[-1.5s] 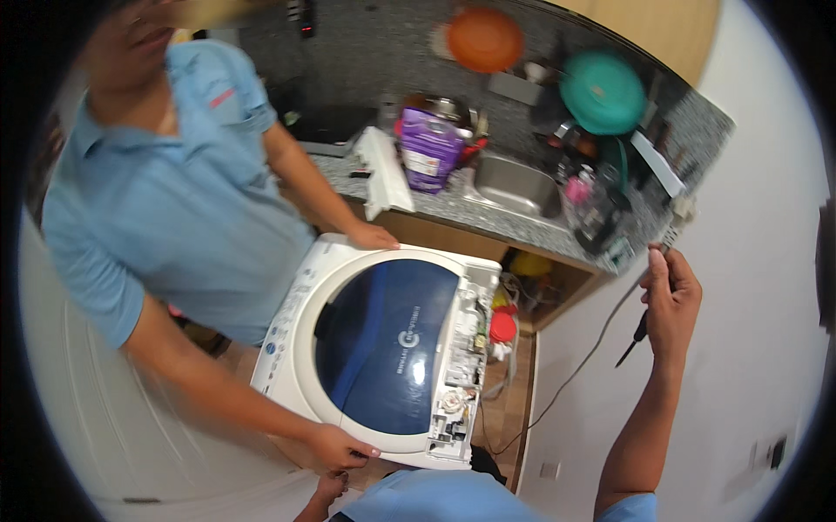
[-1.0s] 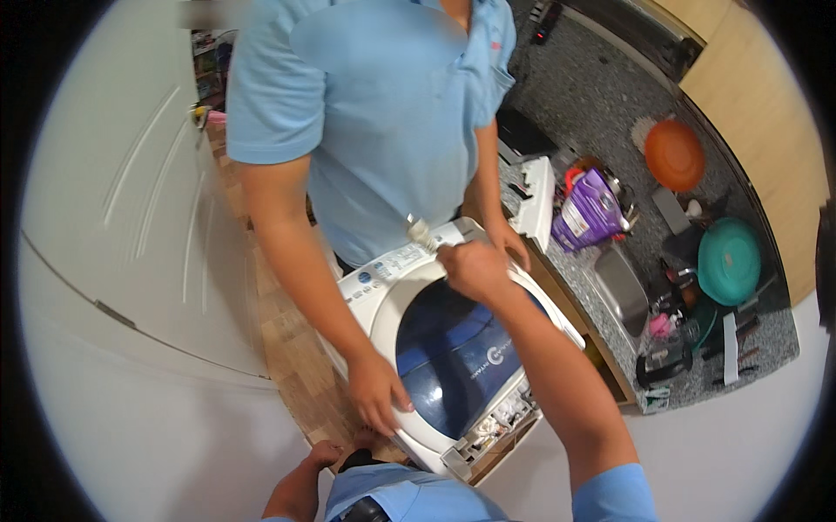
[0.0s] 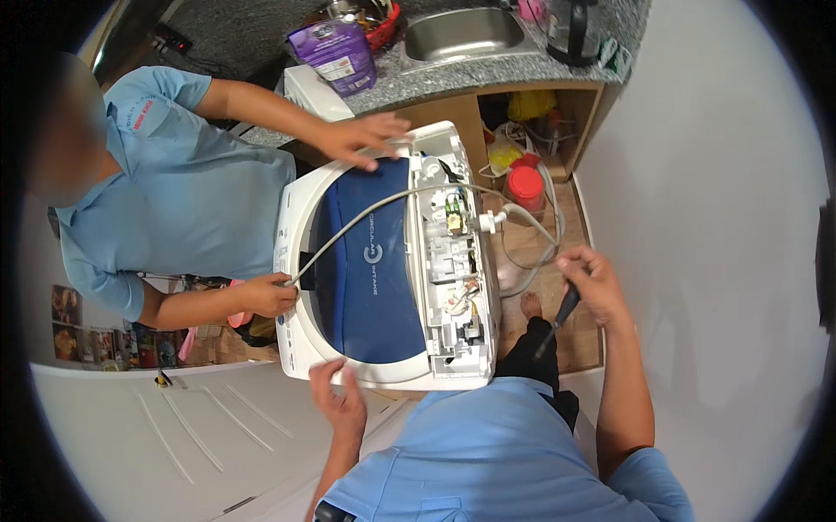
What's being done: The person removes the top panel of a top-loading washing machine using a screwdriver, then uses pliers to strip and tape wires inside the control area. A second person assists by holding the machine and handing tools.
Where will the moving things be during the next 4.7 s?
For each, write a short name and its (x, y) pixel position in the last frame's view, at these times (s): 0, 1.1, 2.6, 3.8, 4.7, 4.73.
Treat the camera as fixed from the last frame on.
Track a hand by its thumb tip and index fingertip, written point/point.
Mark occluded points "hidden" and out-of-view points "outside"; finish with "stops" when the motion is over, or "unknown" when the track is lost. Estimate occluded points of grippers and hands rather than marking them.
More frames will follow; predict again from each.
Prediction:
left hand: (351, 370)/(341, 362) (451, 310)/(440, 299) (460, 321)/(449, 316) (453, 330)/(444, 318) (439, 304)/(434, 241) (438, 303)/(433, 240)
right hand: (553, 262)/(553, 261) (464, 307)/(476, 293) (474, 321)/(495, 314) (467, 331)/(489, 316) (468, 326)/(491, 310) (467, 325)/(491, 309)

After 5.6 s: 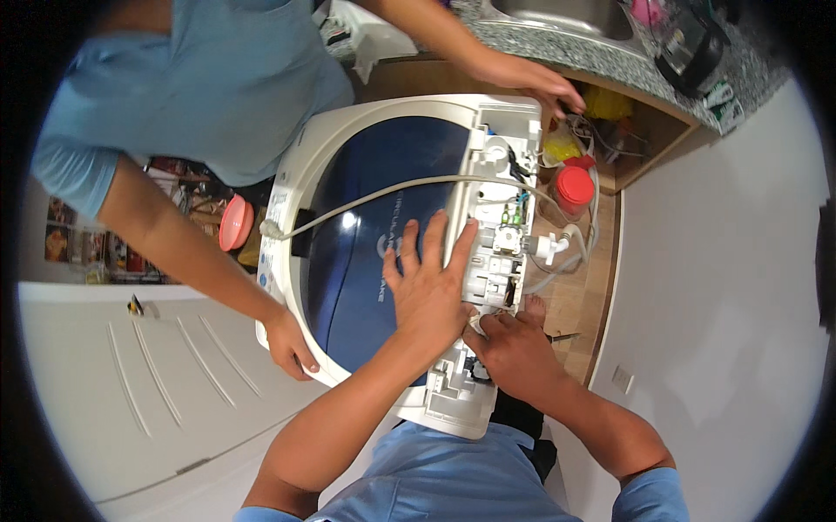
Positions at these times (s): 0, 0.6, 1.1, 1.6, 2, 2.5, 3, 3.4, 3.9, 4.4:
black-handled screwdriver: (559, 338) (559, 319) (566, 318) (572, 317) (577, 316) hidden hidden hidden hidden hidden
left hand: (465, 309)/(473, 227) (471, 281)/(477, 215) (469, 302)/(481, 228) (471, 338)/(467, 312) (482, 334)/(478, 315) (479, 320)/(477, 316) (480, 318)/(479, 310) (475, 317)/(476, 309) (470, 311)/(465, 301) (456, 339)/(452, 318)
right hand: (486, 350)/(474, 328) (490, 338)/(490, 329) (508, 332)/(507, 315) (506, 331)/(503, 323) (506, 328)/(502, 317) (498, 329)/(500, 320) (492, 331)/(494, 315) (488, 329)/(493, 313) (485, 329)/(490, 311) (490, 330)/(485, 309)

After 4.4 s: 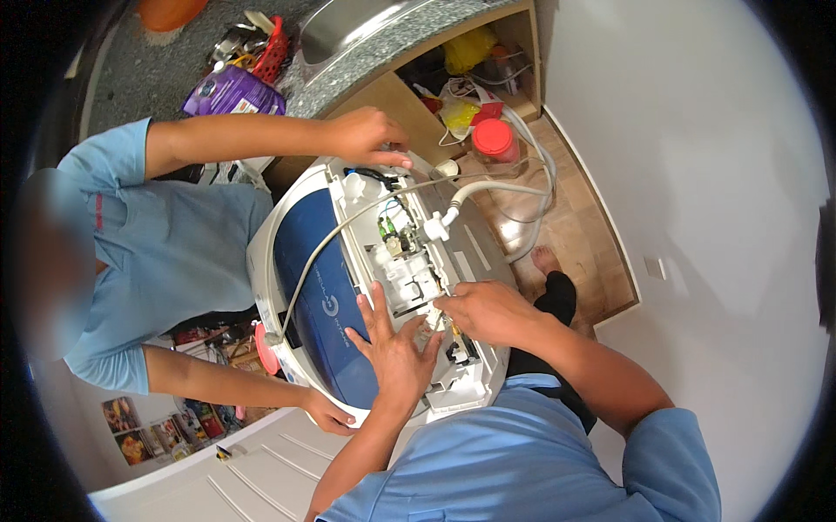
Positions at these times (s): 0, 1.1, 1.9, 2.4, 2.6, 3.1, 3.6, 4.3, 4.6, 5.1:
black-handled screwdriver: hidden (532, 288) (498, 305) (529, 319) (484, 296) hidden hidden hidden hidden (567, 250)
left hand: (436, 342)/(422, 327) (398, 351)/(382, 334) (403, 348)/(396, 337) (369, 401)/(362, 394) (393, 389)/(386, 383) (397, 386)/(388, 383) (400, 387)/(391, 384) (401, 388)/(393, 384) (401, 388)/(393, 383) (400, 353)/(397, 345)
right hand: (453, 319)/(440, 304) (516, 295)/(515, 289) (484, 315)/(486, 306) (474, 304)/(472, 295) (472, 305)/(464, 293) (475, 301)/(469, 290) (478, 309)/(469, 298) (470, 313)/(467, 306) (469, 301)/(465, 282) (586, 234)/(587, 257)

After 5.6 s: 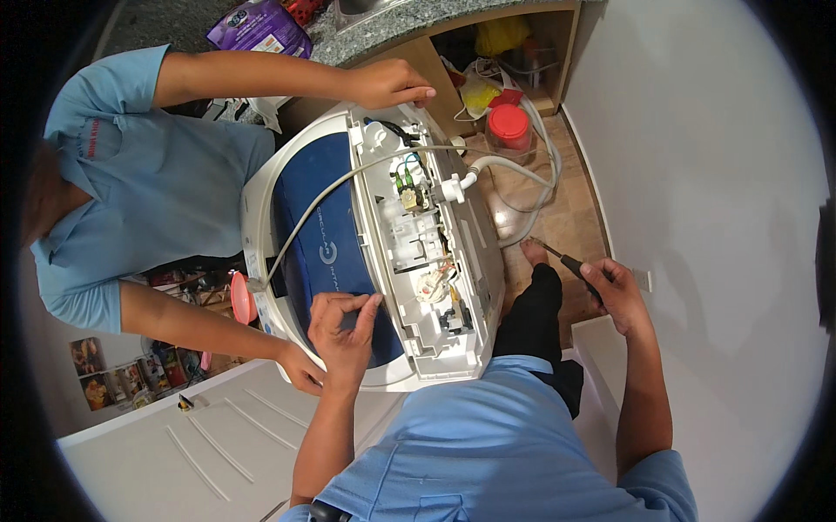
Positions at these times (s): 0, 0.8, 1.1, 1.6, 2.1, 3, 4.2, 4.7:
black-handled screwdriver: (570, 264) (524, 294) (516, 300) (522, 298) (522, 299) (488, 288) (482, 313) (475, 306)
left hand: (375, 301)/(364, 303) (408, 283)/(404, 272) (397, 283)/(393, 273) (431, 303)/(454, 288) (442, 298)/(448, 289) (452, 287)/(452, 286) (470, 269)/(473, 274) (471, 267)/(477, 267)
right hand: (583, 265)/(588, 279) (546, 304)/(544, 281) (536, 311)/(537, 289) (538, 309)/(541, 288) (537, 307)/(541, 289) (490, 291)/(503, 283) (489, 334)/(500, 317) (476, 319)/(484, 300)

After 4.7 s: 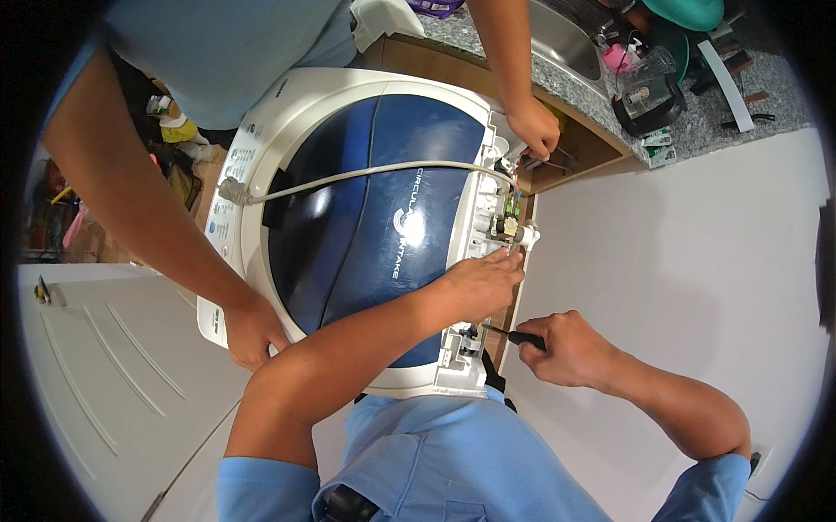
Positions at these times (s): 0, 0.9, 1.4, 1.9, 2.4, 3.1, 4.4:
black-handled screwdriver: (520, 338) (514, 333) (508, 341) (510, 340) (516, 334) (497, 353) (530, 339)
left hand: (488, 300)/(488, 301) (488, 300)/(490, 299) (490, 301)/(501, 294) (483, 303)/(484, 302) (483, 301)/(481, 306) (477, 298)/(487, 306) (472, 310)/(468, 307)
right hand: (528, 349)/(521, 335) (522, 347)/(523, 342) (515, 355)/(523, 351) (518, 357)/(525, 357) (521, 347)/(529, 352) (511, 395)/(512, 360) (542, 352)/(530, 333)

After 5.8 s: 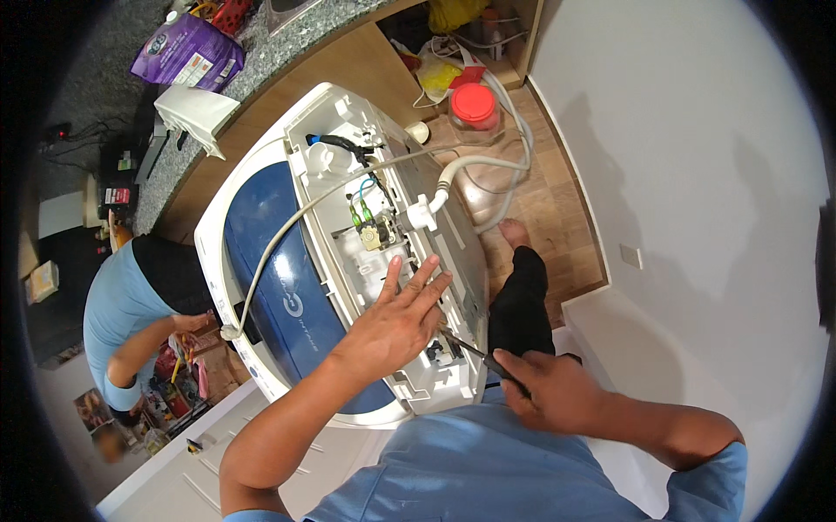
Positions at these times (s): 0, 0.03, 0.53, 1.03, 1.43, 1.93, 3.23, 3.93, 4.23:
black-handled screwdriver: (495, 364) (496, 364) (463, 347) (518, 355) (545, 303) (528, 251) (489, 261) (480, 268) (503, 281)
wires with yellow connectors: (444, 335) (444, 335) (444, 335) (431, 319) (421, 317) (435, 323) (470, 322) (486, 313) (490, 312)
left hand: (431, 325)/(425, 316) (431, 325)/(424, 317) (426, 317)/(426, 312) (423, 315)/(429, 308) (412, 337)/(412, 327) (436, 350)/(431, 344) (459, 320)/(468, 316) (491, 316)/(475, 307) (477, 315)/(474, 307)
right hand: (511, 392)/(505, 357) (512, 389)/(505, 356) (481, 383)/(478, 353) (536, 378)/(525, 343) (566, 327)/(548, 290) (560, 276)/(533, 231) (475, 280)/(469, 279) (462, 298)/(469, 302) (453, 301)/(459, 307)

